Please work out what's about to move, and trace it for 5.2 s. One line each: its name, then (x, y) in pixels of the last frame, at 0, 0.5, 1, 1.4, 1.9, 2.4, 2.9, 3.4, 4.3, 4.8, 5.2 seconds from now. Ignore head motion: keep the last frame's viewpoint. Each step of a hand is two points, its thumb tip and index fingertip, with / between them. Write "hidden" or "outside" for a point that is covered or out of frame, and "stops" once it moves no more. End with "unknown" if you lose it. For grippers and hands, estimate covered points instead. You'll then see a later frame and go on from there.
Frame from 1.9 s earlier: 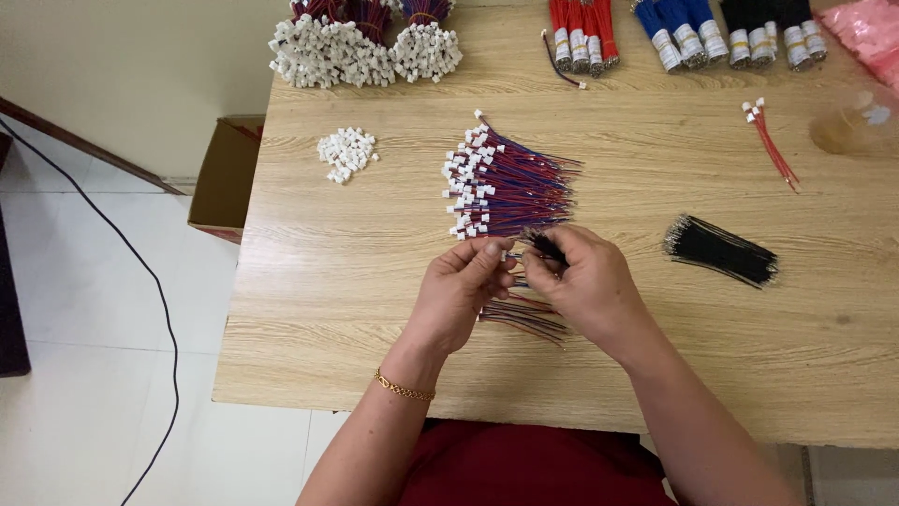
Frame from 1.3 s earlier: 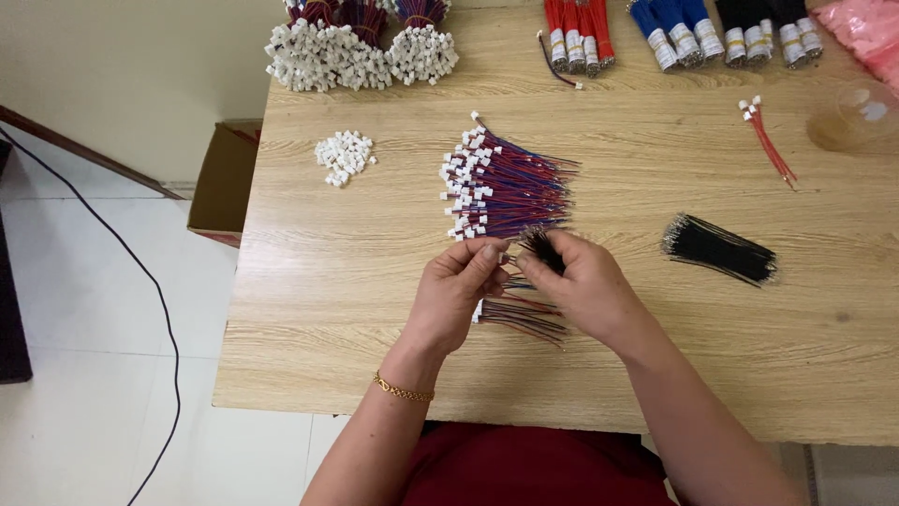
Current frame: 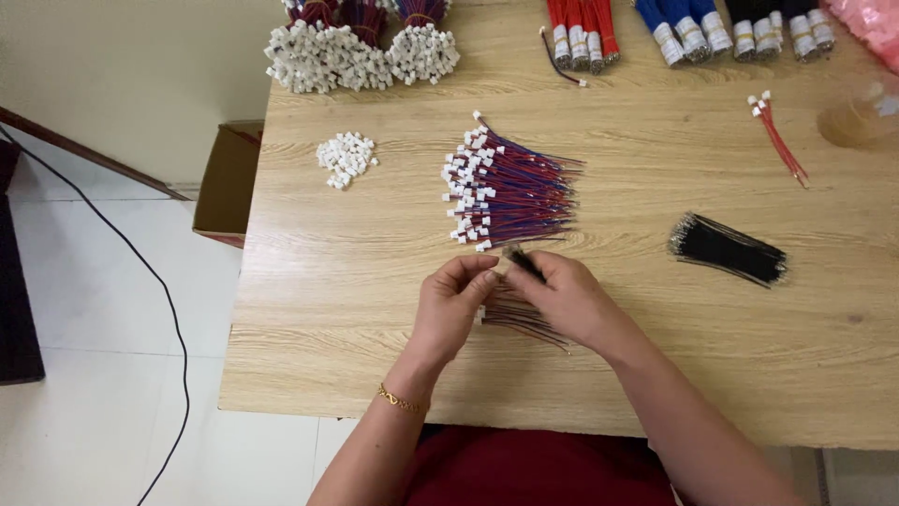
bundle of black wires: (523, 261) (558, 214) (557, 226) (544, 246) (548, 248) (541, 249) (539, 248) (524, 262) (574, 198) (545, 221) (536, 236)
red-blue wire with white connector: hidden hidden (492, 211) (516, 248) (518, 264) (515, 265) (514, 265) (505, 277) hidden hidden hidden
red-blue wire with white connector: hidden hidden hidden hidden hidden hidden hidden hidden hidden (515, 225) (515, 250)
left hand: (496, 275)/(494, 262) (453, 222)/(441, 205) (452, 215)/(445, 202) (500, 250)/(501, 237) (490, 251)/(498, 240) (489, 254)/(498, 239) (493, 256)/(500, 239) (493, 266)/(500, 254) (499, 190)/(498, 185) (495, 224)/(500, 212) (505, 244)/(507, 240)
right hand: (508, 273)/(509, 283) (555, 216)/(546, 229) (529, 241)/(536, 242) (516, 254)/(517, 249) (522, 255)/(526, 251) (520, 262)/(525, 262) (522, 257)/(528, 256) (510, 263)/(509, 262) (566, 202)/(560, 224) (535, 227)/(537, 242) (524, 239)/(528, 266)

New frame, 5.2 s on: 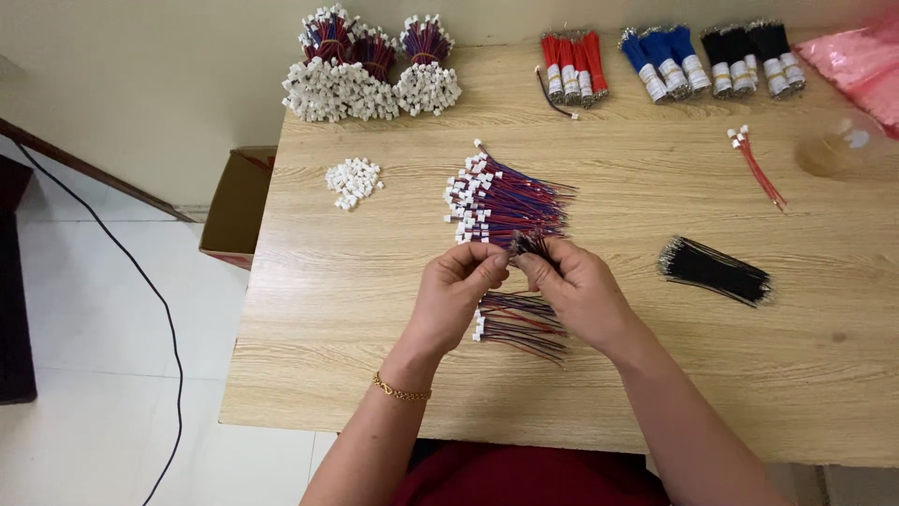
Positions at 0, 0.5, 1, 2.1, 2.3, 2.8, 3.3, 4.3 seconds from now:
bundle of black wires: (532, 249) (532, 257) (538, 259) (532, 264) (530, 262) (529, 260) (530, 258) (581, 222)
left hand: (504, 257)/(505, 255) (499, 262)/(500, 259) (493, 266)/(497, 261) (486, 269)/(489, 253) (486, 269)/(488, 251) (488, 270)/(487, 248) (489, 269)/(491, 249) (461, 249)/(462, 237)
right hand: (521, 252)/(525, 277) (513, 263)/(507, 262) (519, 261)/(517, 262) (514, 266)/(516, 265) (513, 265)/(517, 266) (516, 266)/(523, 266) (514, 265)/(522, 266) (577, 224)/(562, 240)

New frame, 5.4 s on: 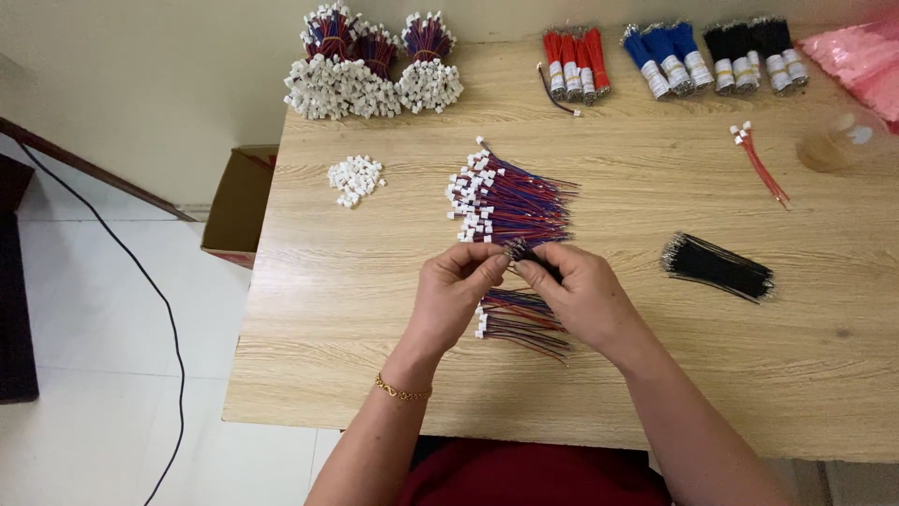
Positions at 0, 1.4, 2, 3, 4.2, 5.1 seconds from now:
bundle of black wires: (535, 260) (539, 265) (516, 274) (546, 233) (549, 256) (529, 261)
red-blue wire with white connector: (513, 266) (512, 276) (501, 290) hidden hidden hidden
red-blue wire with white connector: hidden hidden hidden (511, 238) (522, 278) (511, 275)
left hand: (505, 259)/(503, 253) (490, 265)/(498, 253) (491, 278)/(496, 269) (489, 231)/(483, 225) (498, 262)/(503, 263) (489, 257)/(499, 254)
right hand: (523, 265)/(518, 263) (519, 271)/(522, 269) (502, 280)/(507, 280) (542, 238)/(539, 252) (528, 257)/(524, 254) (521, 269)/(520, 260)

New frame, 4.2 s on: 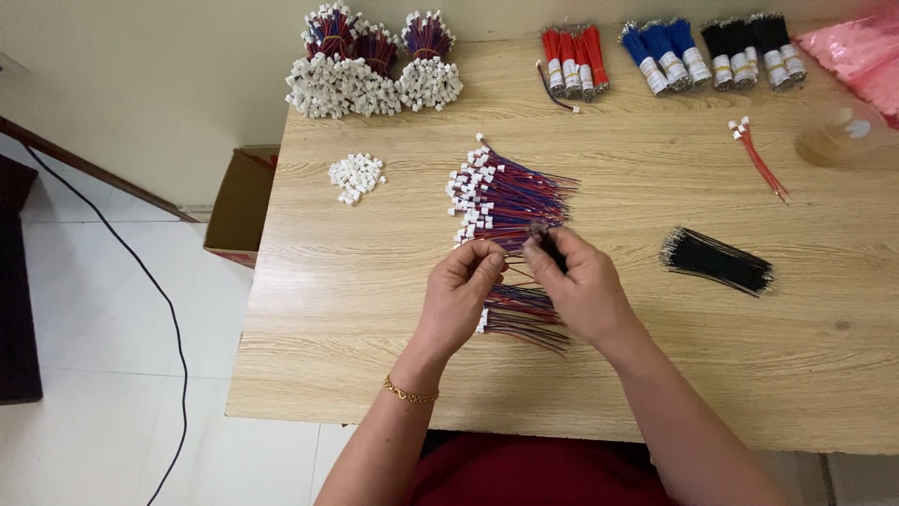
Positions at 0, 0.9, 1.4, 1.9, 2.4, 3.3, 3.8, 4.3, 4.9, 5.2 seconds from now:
bundle of black wires: (549, 247) (530, 253) (529, 264) (567, 231) (554, 236) (536, 254) (541, 256) (538, 259) stops
red-blue wire with white connector: hidden hidden hidden hidden (511, 247) (516, 263) (515, 262) (514, 268) stops
left hand: (499, 255)/(504, 255) (490, 250)/(500, 247) (495, 258)/(501, 254) (475, 284)/(478, 280) (477, 250)/(477, 241) (499, 260)/(503, 256) (497, 263)/(499, 249) (490, 260)/(499, 251) stops
right hand: (528, 248)/(524, 246) (522, 261)/(521, 252) (514, 265)/(519, 257) (554, 234)/(544, 243) (549, 238)/(547, 247) (525, 262)/(520, 262) (522, 256)/(523, 252) (519, 261)/(530, 252) (522, 263)/(525, 262) (519, 267)/(525, 265)

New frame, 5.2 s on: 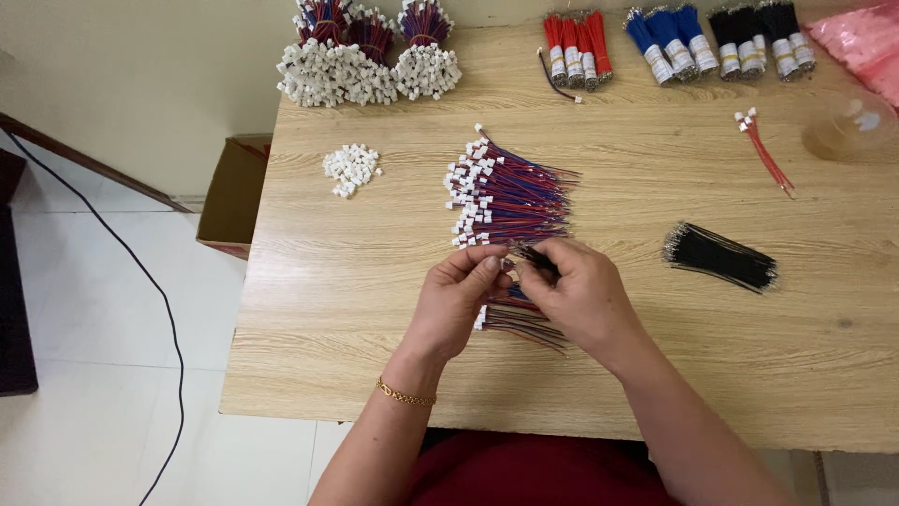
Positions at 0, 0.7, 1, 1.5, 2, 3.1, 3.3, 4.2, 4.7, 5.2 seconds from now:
bundle of black wires: (537, 260) (599, 210) (553, 223) (540, 240) (531, 249) (542, 252) (540, 253) (524, 266) (519, 254) (535, 257)
red-blue wire with white connector: hidden hidden hidden (510, 241) (513, 261) (515, 270) (514, 272) hidden hidden hidden
red-blue wire with white connector: hidden hidden hidden hidden hidden hidden hidden (488, 258) (505, 267) (511, 269)
left hand: (494, 260)/(503, 251) (472, 276)/(473, 268) (491, 257)/(486, 246) (482, 245)/(481, 241) (503, 254)/(504, 241) (487, 250)/(498, 247) (488, 250)/(499, 248) (444, 249)/(444, 241) (493, 262)/(493, 249) (502, 263)/(506, 260)
right hand: (519, 265)/(525, 263) (573, 213)/(561, 223) (551, 233)/(548, 244) (531, 243)/(529, 252) (523, 257)/(520, 259) (519, 260)/(524, 261) (521, 266)/(525, 264) (520, 273)/(529, 287) (516, 261)/(508, 272) (514, 259)/(511, 261)

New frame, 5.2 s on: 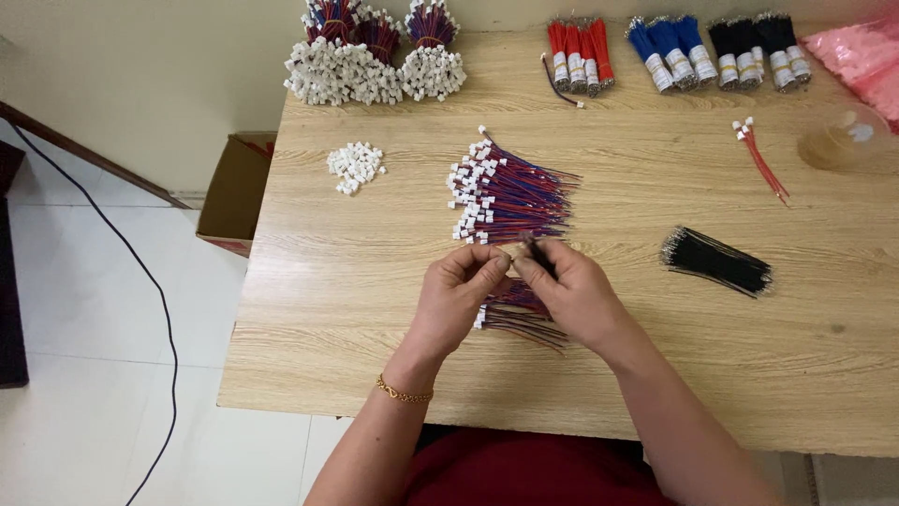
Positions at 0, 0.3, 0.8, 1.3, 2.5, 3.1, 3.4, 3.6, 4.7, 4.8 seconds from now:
red-blue wire with white connector: hidden hidden hidden hidden (497, 242) (515, 260) (513, 262) (513, 261) (511, 275) (511, 276)
left hand: (505, 260)/(508, 258) (488, 252)/(497, 248) (486, 254)/(493, 242) (490, 257)/(495, 244) (467, 252)/(461, 244) (496, 259)/(502, 249) (491, 260)/(495, 250) stops

